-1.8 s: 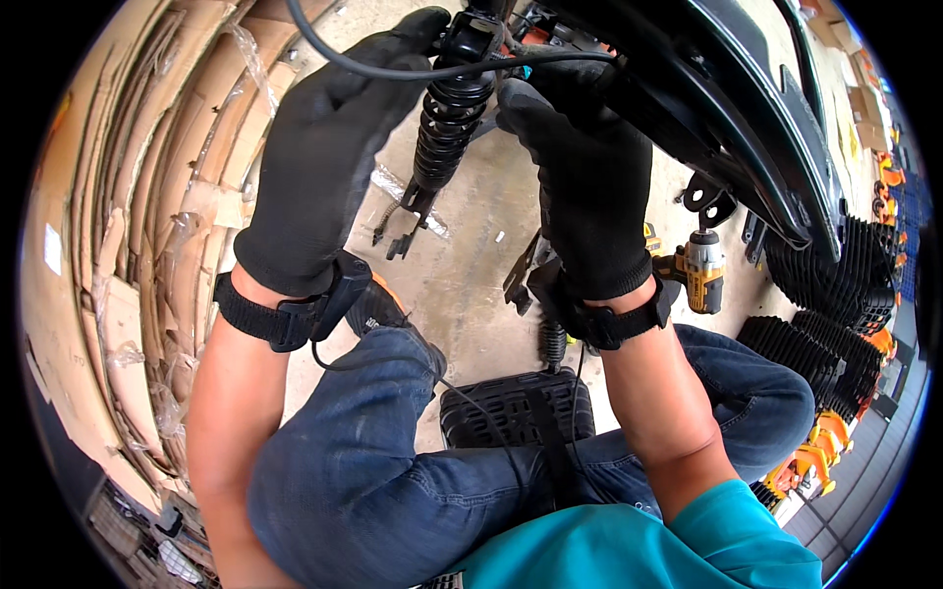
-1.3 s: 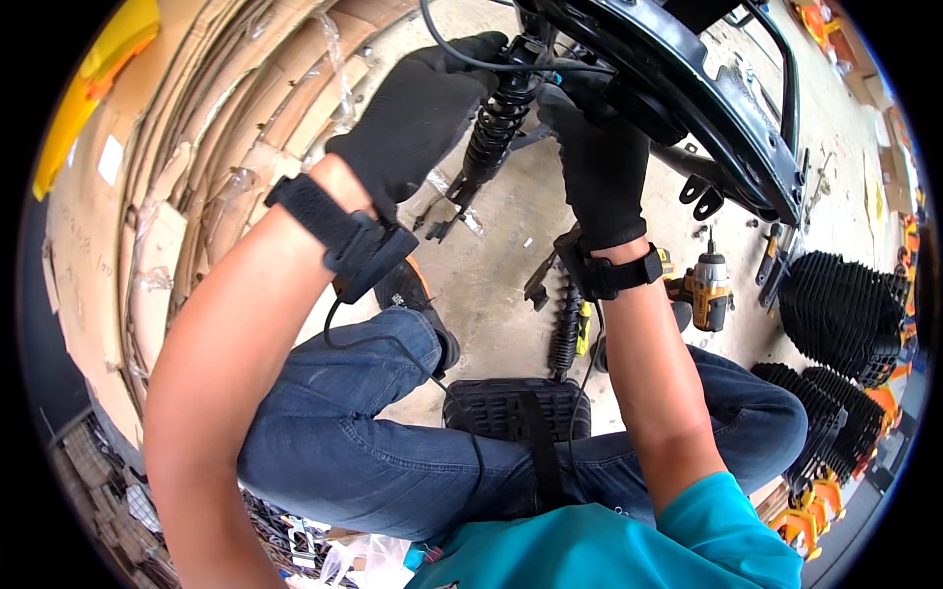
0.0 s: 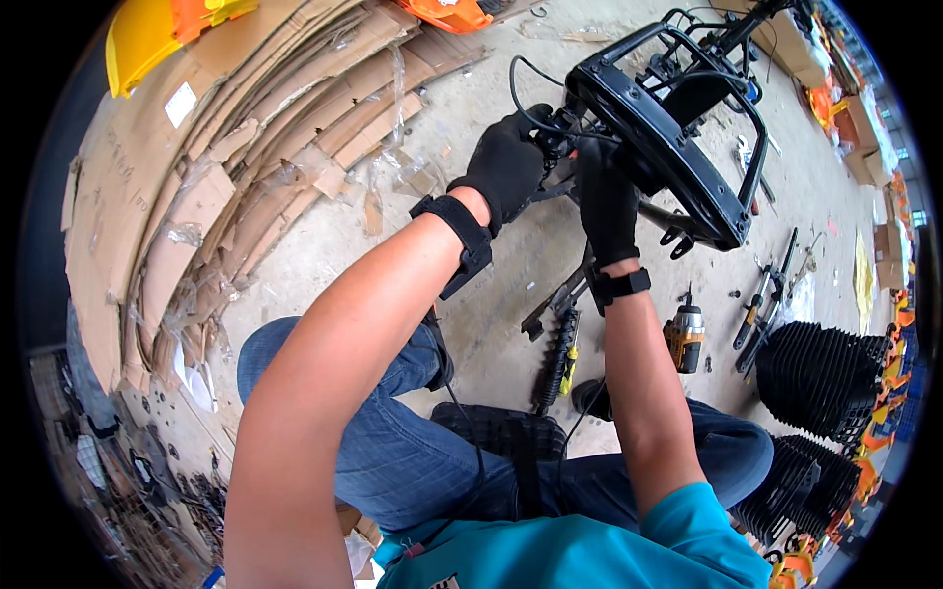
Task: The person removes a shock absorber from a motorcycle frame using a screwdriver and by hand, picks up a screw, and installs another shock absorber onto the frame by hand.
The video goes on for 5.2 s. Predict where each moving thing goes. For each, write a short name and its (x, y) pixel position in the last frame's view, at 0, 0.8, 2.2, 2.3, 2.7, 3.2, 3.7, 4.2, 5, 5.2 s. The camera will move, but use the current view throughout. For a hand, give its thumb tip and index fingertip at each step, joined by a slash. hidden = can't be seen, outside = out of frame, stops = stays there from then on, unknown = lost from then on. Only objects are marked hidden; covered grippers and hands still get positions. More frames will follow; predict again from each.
right hand: (570, 160)/(577, 162) (570, 156)/(581, 145) (571, 155)/(581, 144) (570, 151)/(577, 144) (576, 149)/(582, 141) (571, 152)/(582, 145) (571, 150)/(577, 146) (566, 150)/(578, 144) (565, 153)/(571, 144) (567, 153)/(565, 143)

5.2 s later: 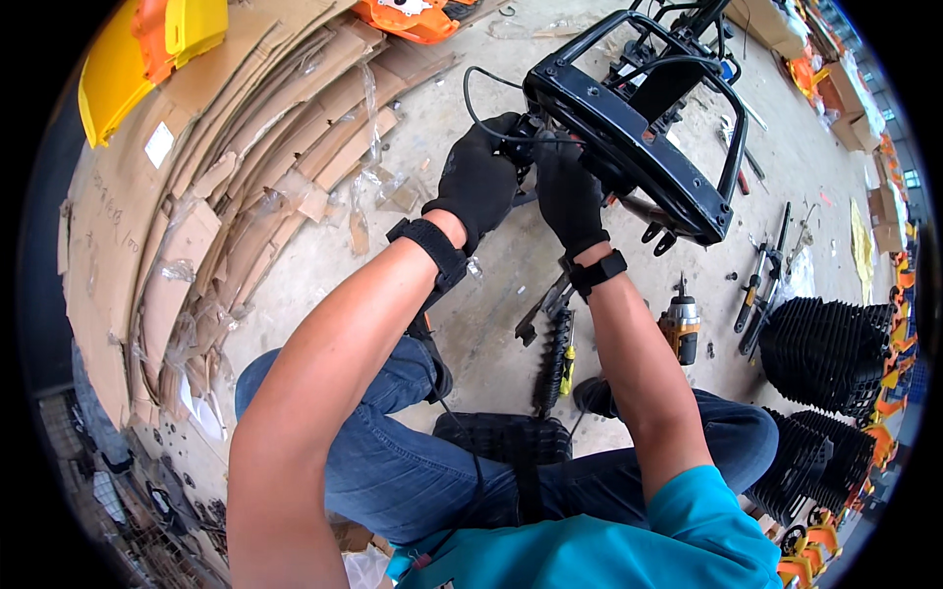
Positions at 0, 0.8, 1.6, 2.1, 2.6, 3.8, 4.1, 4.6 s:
black coil-spring shock absorber: (519, 153) (502, 177) (502, 183) (502, 184) (500, 183) (504, 182) (505, 182) (504, 172)
left hand: (515, 154)/(518, 124) (516, 116)/(514, 130) (513, 119)/(518, 127) (517, 118)/(518, 129) (509, 125)/(514, 131) (515, 122)/(518, 131) (516, 121)/(517, 130) (510, 178)/(508, 136)
right hand: (540, 156)/(537, 146) (539, 159)/(543, 147) (529, 161)/(533, 154) (542, 158)/(543, 147) (537, 158)/(538, 144) (550, 156)/(552, 144) (532, 152)/(536, 163) (533, 276)/(537, 283)

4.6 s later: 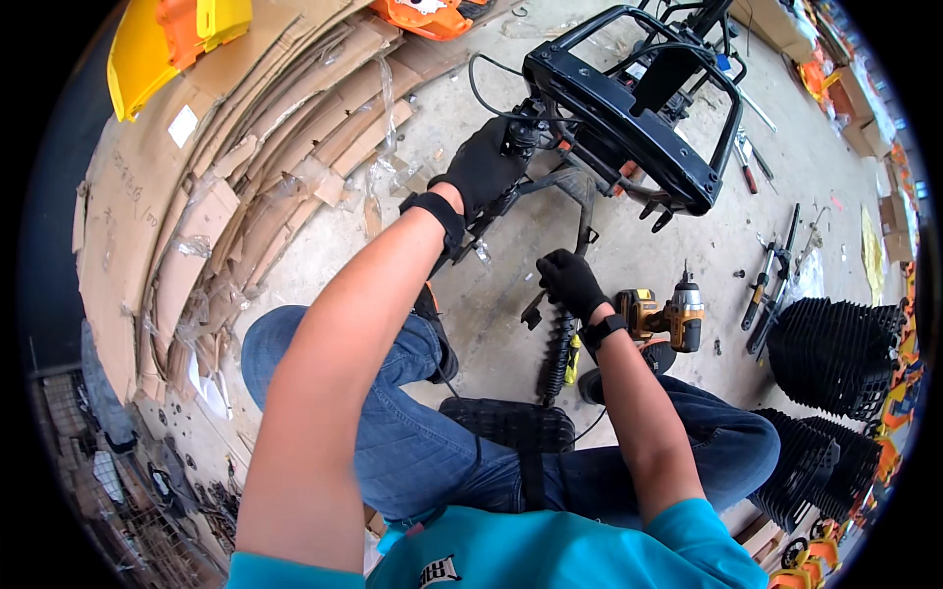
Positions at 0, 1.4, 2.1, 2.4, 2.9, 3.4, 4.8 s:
black coil-spring shock absorber: (510, 159) (494, 165) (490, 154) (486, 157) (499, 160) (533, 170) (552, 190)
left hand: (516, 164)/(514, 126) (517, 177)/(508, 165) (474, 217)/(488, 202) (472, 222)/(479, 211) (477, 223)/(477, 223) (487, 226)/(482, 222) (466, 223)/(476, 224)
right hand: (538, 262)/(543, 270) (539, 301)/(543, 307) (532, 294)/(534, 299) (523, 299)/(527, 303) (520, 298)/(525, 305) (496, 192)/(509, 179) (499, 238)/(492, 224)

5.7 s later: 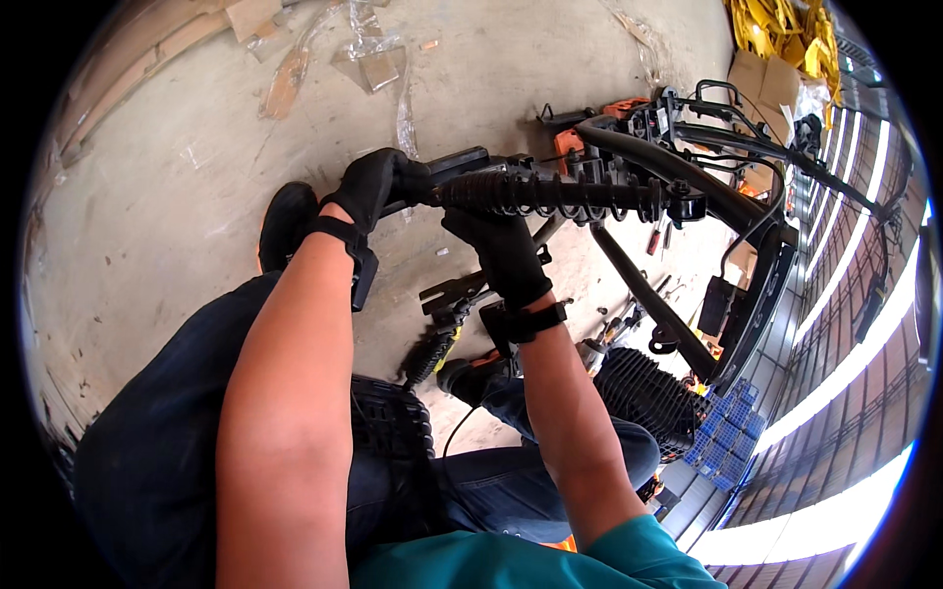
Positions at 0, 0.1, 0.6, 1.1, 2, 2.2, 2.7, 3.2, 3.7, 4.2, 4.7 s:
black coil-spring shock absorber: (542, 194) (539, 195) (547, 191) (548, 185) (512, 143) (493, 121) (517, 111) (519, 107) (507, 93) (485, 62) (484, 67)
black coil-spring shock absorber: (433, 346) (433, 346) (433, 346) (433, 346) (433, 346) (433, 346) (448, 333) (440, 331) (438, 330) (440, 330) (446, 324)
left hand: (403, 159)/(423, 167) (403, 159)/(424, 167) (414, 161)/(430, 167) (408, 158)/(432, 166) (438, 168)/(430, 175) (426, 161)/(420, 159) (430, 148)/(432, 143) (532, 175)/(543, 145) (507, 158)/(512, 132) (426, 163)/(434, 157) (447, 168)/(441, 161)
right hand: (450, 217)/(453, 196) (450, 215)/(453, 195) (450, 217)/(452, 209) (457, 211)/(463, 188) (464, 295)/(462, 283) (457, 347)/(456, 342) (433, 326)/(435, 322) (430, 317)/(430, 313) (431, 316)/(432, 313) (436, 317)/(441, 312) (422, 318)/(441, 311)

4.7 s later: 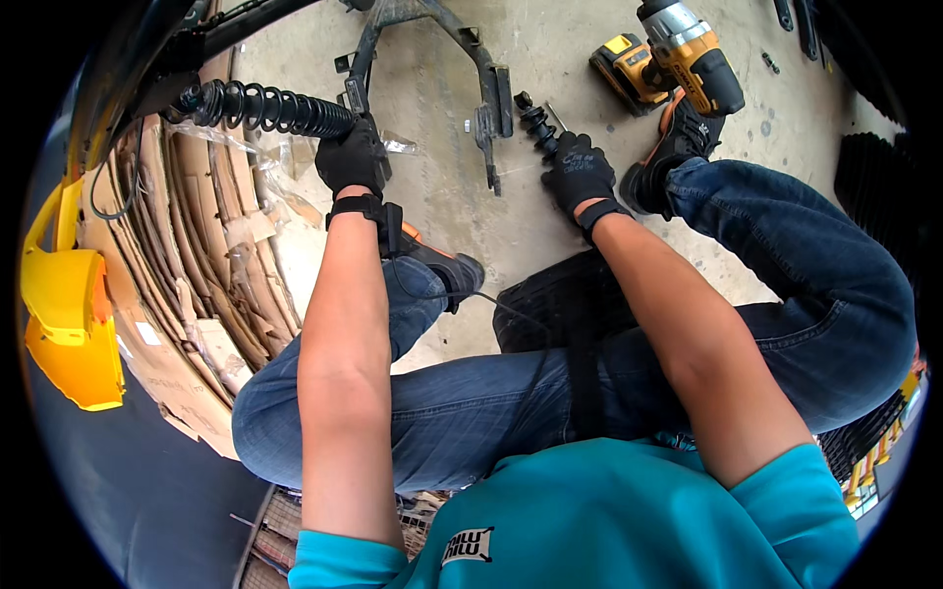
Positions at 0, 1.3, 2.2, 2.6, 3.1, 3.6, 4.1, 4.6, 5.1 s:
black coil-spring shock absorber: (273, 110) (287, 93) (270, 102) stops
black coil-spring shock absorber: (560, 159) (567, 155) (516, 194) (503, 284) (534, 197) (479, 213) (445, 234) (486, 208) (504, 190)
left hand: (367, 118)/(363, 121) (370, 139)/(365, 119) (429, 190)/(450, 181) (440, 260)/(498, 260) (450, 216)/(498, 227) (354, 224)/(420, 203) (325, 230)/(389, 204) (362, 214)/(398, 189) (361, 203)/(398, 184)
right hand: (549, 172)/(565, 146) (562, 166)/(577, 141) (545, 111)/(532, 103) (579, 151)/(546, 94) (645, 52)/(582, 51) (617, 98)/(585, 56) (593, 150)/(575, 72) (587, 132)/(539, 113) (566, 153)/(526, 117)

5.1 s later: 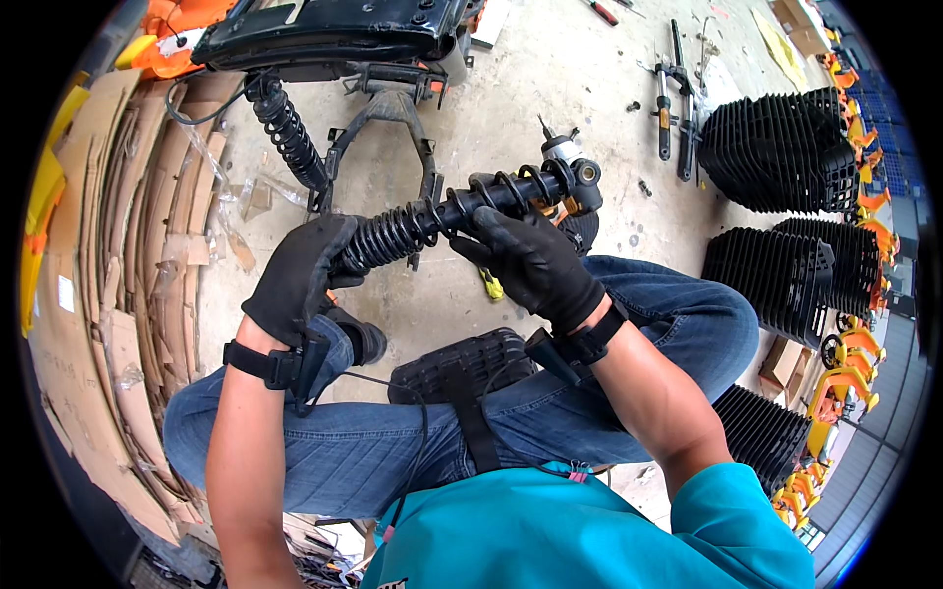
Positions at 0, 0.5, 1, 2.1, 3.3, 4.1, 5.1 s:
black coil-spring shock absorber: (460, 211) (468, 218) (480, 214) (456, 216) (513, 199) (515, 200) (501, 209)
left hand: (347, 221)/(368, 223) (385, 242)/(402, 244) (447, 287)/(436, 234) (458, 299)/(463, 276) (403, 248)/(411, 233) (433, 303)/(446, 279) (410, 301)/(423, 291)
right hand: (487, 211)/(466, 193) (479, 217)/(470, 209) (469, 226)/(475, 204) (473, 207)/(458, 202) (473, 229)/(465, 217) (503, 191)/(487, 192) (459, 254)/(443, 218)

